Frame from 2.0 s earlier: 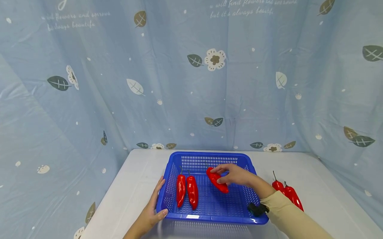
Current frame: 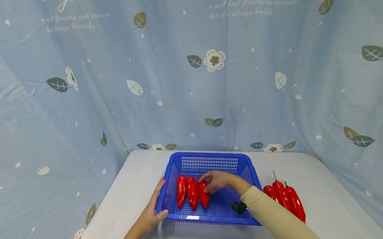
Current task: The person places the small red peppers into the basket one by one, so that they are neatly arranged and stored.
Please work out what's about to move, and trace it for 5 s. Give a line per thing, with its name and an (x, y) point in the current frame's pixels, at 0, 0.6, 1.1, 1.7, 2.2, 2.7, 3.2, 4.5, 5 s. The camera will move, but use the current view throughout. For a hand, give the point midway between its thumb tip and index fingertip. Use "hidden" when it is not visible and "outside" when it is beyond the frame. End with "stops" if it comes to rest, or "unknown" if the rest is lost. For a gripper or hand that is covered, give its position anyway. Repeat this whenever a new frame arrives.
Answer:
right hand: (201, 190) (201, 190) (205, 186) (211, 182) (219, 178) (232, 172) (239, 173) (257, 177) (267, 181)

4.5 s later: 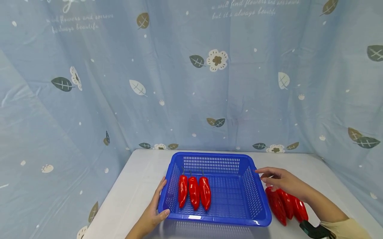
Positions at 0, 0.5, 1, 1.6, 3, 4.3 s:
right hand: (259, 178) (270, 182) (281, 188) (292, 195) (303, 205) (297, 200)

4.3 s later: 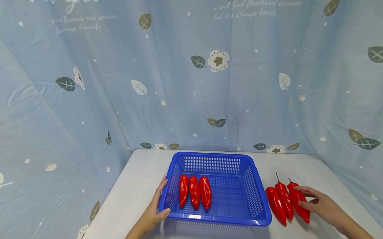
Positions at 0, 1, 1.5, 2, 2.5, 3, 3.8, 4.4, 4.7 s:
small red pepper: (299, 202) (295, 199) (290, 198) (283, 198) (276, 196) (265, 194) (250, 187) (242, 182) (239, 179)
right hand: (297, 200) (293, 196) (288, 195) (283, 193) (274, 192) (264, 190) (248, 182) (239, 178) (236, 175)

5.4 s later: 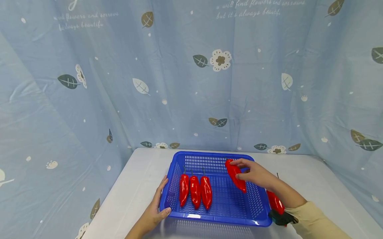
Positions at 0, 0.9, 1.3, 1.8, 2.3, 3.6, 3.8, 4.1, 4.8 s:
small red pepper: (235, 176) (225, 182) (223, 186) (219, 189) (218, 195) stops
right hand: (232, 172) (221, 181) (218, 185) (214, 189) (214, 192) (218, 184) (219, 182) (224, 181) (232, 180)

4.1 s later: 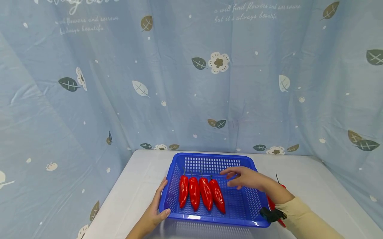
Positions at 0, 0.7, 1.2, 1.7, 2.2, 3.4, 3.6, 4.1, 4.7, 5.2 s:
small red pepper: (282, 187) (282, 187) (282, 187) (282, 187) (282, 187) (282, 187) (282, 187) (288, 199) (302, 201) (300, 201)
right hand: (223, 182) (231, 181) (242, 180) (254, 181) (265, 184) (284, 192) (284, 194) (285, 201) (297, 202) (297, 202)

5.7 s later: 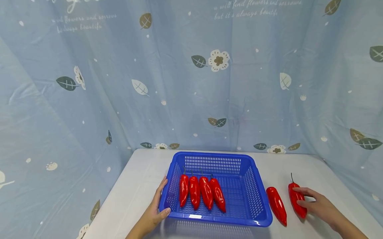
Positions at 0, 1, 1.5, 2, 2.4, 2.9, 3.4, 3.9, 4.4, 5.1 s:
small red pepper: (297, 200) (296, 198) (294, 198) (289, 198) (285, 197) (273, 195) (260, 193) (252, 190) (245, 186) (236, 180)
right hand: (297, 200) (294, 197) (292, 196) (288, 195) (285, 194) (273, 191) (259, 190) (250, 188) (241, 184) (233, 179)

